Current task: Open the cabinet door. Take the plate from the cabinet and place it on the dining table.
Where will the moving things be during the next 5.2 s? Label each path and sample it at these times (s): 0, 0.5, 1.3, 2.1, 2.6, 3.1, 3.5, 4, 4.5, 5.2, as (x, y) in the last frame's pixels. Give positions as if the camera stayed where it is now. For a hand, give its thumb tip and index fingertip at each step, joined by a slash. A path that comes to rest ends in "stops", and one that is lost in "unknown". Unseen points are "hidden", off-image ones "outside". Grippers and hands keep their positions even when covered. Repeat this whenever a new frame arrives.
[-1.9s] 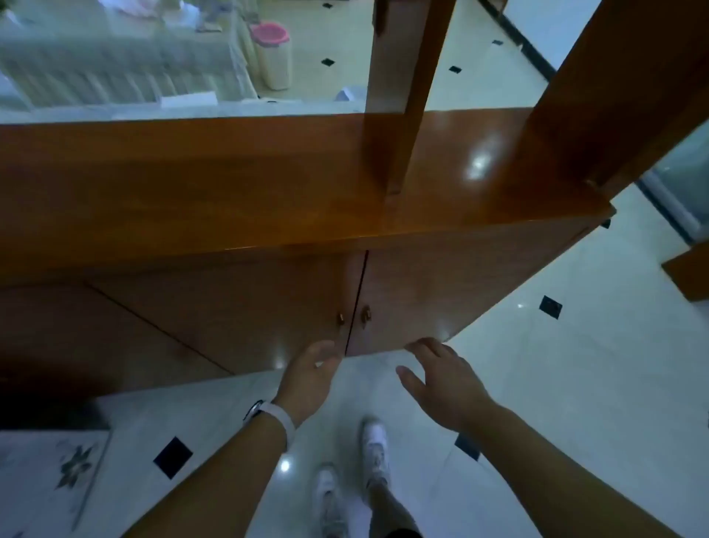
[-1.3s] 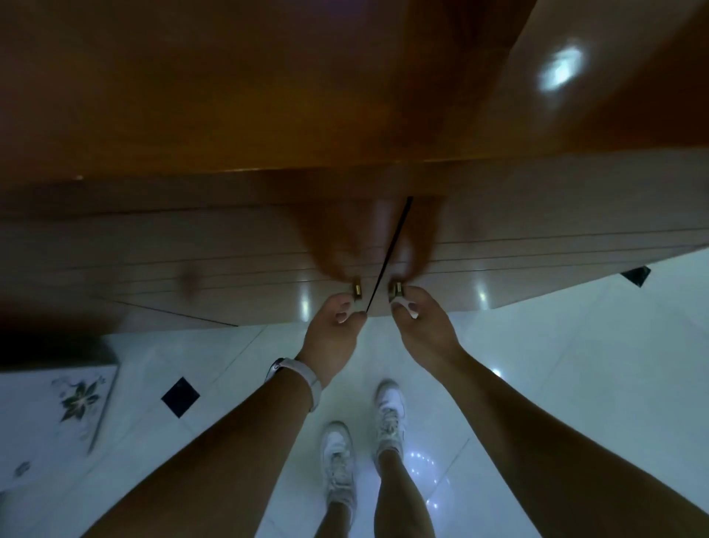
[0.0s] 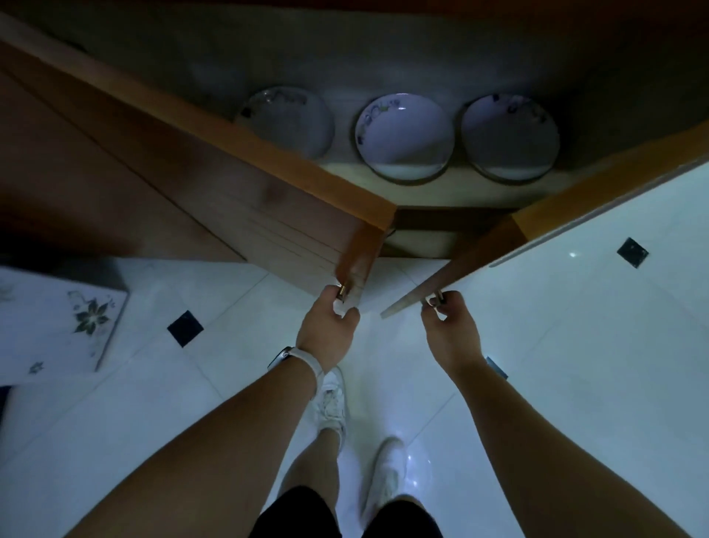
wooden cabinet door: (244, 200) (196, 239) (143, 275) (114, 277) (69, 253) stops
wooden cabinet door: (565, 216) (581, 248) (595, 252) (600, 257) (638, 273) stops
left hand: (353, 308)/(351, 299) (322, 353)/(305, 351) (18, 512)/outside outside outside/(8, 463) (96, 294)/(71, 246) (127, 269)/(124, 236) (182, 209)/(190, 192) (238, 170)/(233, 165) (248, 159)/(246, 146)
right hand: (426, 306)/(431, 303) (461, 366)/(477, 359) outside outside outside (447, 304)/(461, 254) (295, 223)/(317, 173) (264, 197)/(289, 179) (298, 164)/(311, 157) (316, 155)/(315, 143)

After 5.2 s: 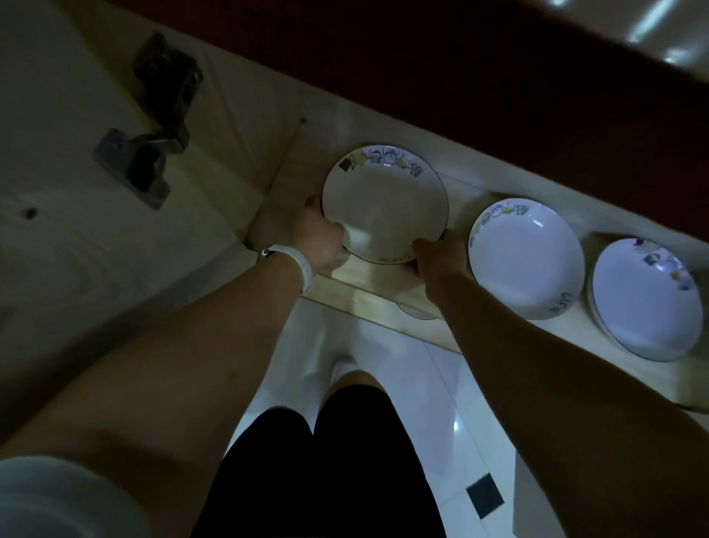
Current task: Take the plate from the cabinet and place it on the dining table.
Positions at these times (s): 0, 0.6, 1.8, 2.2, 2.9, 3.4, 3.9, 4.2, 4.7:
white plate with cartoon rim: (385, 204) (402, 316) hidden hidden hidden hidden hidden hidden hidden
left hand: (336, 226)/(336, 206) (332, 346)/(316, 305) unknown
right hand: (418, 248)/(418, 228) (461, 384)/(460, 352) unknown

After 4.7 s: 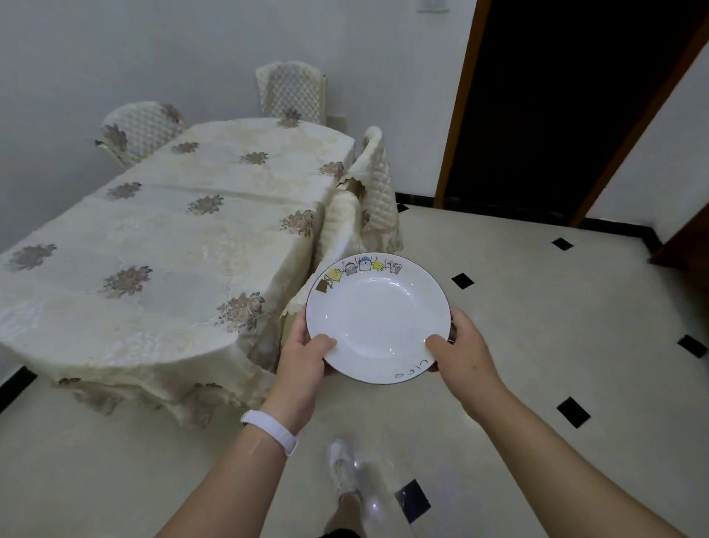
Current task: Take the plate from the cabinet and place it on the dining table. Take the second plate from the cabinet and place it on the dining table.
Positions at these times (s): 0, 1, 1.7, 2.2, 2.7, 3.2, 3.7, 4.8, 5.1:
white plate with cartoon rim: (378, 317) (260, 200) (240, 223) (245, 244) (242, 243) (243, 241) (243, 241) hidden hidden
left hand: (331, 342)/(329, 297) (233, 222)/(222, 197) (234, 243)/(212, 234) (240, 260)/(224, 258) (238, 262)/(222, 263) (210, 254)/(201, 253) (183, 358)/(158, 376) unknown
right hand: (433, 342)/(424, 312) (298, 205)/(287, 187) (268, 213)/(256, 208) (269, 231)/(257, 228) (265, 227)/(256, 227) (235, 213)/(223, 212) (191, 296)/(172, 306) unknown

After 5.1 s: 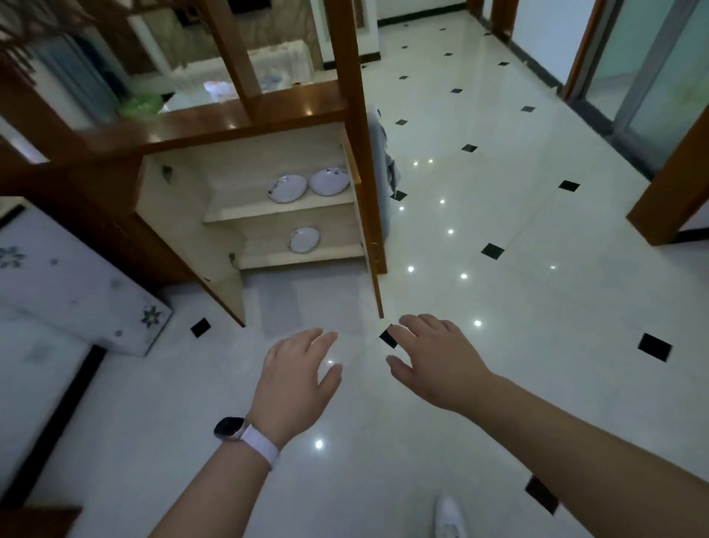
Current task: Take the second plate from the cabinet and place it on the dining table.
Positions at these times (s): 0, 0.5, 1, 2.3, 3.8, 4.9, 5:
white plate with cartoon rim: (288, 189) (288, 189) (288, 189) (288, 189) (285, 188) (263, 170) (259, 164)
left hand: (336, 367)/(331, 340) (285, 297)/(277, 281) (214, 225)/(216, 221) (233, 161)/(234, 163) (271, 196)/(271, 191) (248, 181)/(245, 174) (242, 172)/(242, 167)
right hand: (391, 356)/(394, 333) (314, 279)/(314, 263) (241, 211)/(253, 207) (250, 153)/(259, 158) (300, 196)/(300, 191) (283, 175)/(285, 170) (281, 170)/(282, 162)

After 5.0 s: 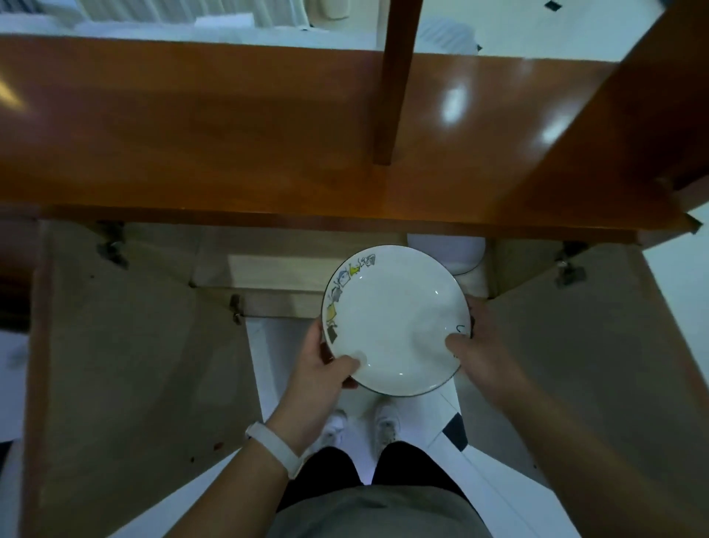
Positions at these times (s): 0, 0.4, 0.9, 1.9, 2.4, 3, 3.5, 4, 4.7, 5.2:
white plate with cartoon rim: (397, 321) (412, 326) (551, 418) hidden hidden hidden hidden hidden hidden hidden
left hand: (361, 360)/(345, 316) (347, 355)/(358, 303) (450, 418)/(495, 351) unknown
right hand: (447, 339)/(441, 301) (474, 373)/(498, 314) outside/(682, 475) unknown

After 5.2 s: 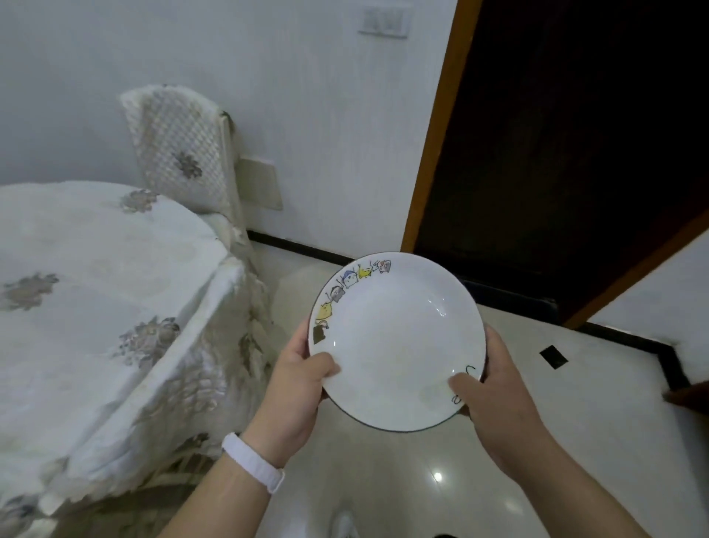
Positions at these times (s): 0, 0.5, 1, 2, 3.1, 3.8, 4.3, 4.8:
white plate with cartoon rim: (397, 341) (345, 238) (278, 199) (81, 270) (88, 316) (85, 316) (84, 309) (84, 309)
left hand: (339, 375)/(347, 312) (314, 260)/(305, 221) (259, 226)/(237, 189) (58, 312)/(22, 292) (55, 350)/(34, 336) (43, 345)/(32, 331) (48, 345)/(15, 352) (80, 395)/(35, 429)
right hand: (454, 380)/(456, 317) (387, 255)/(380, 209) (321, 205)/(298, 173) (131, 251)/(95, 234) (118, 285)/(106, 284) (109, 283)/(98, 283) (92, 281)/(78, 284) (77, 336)/(64, 354)

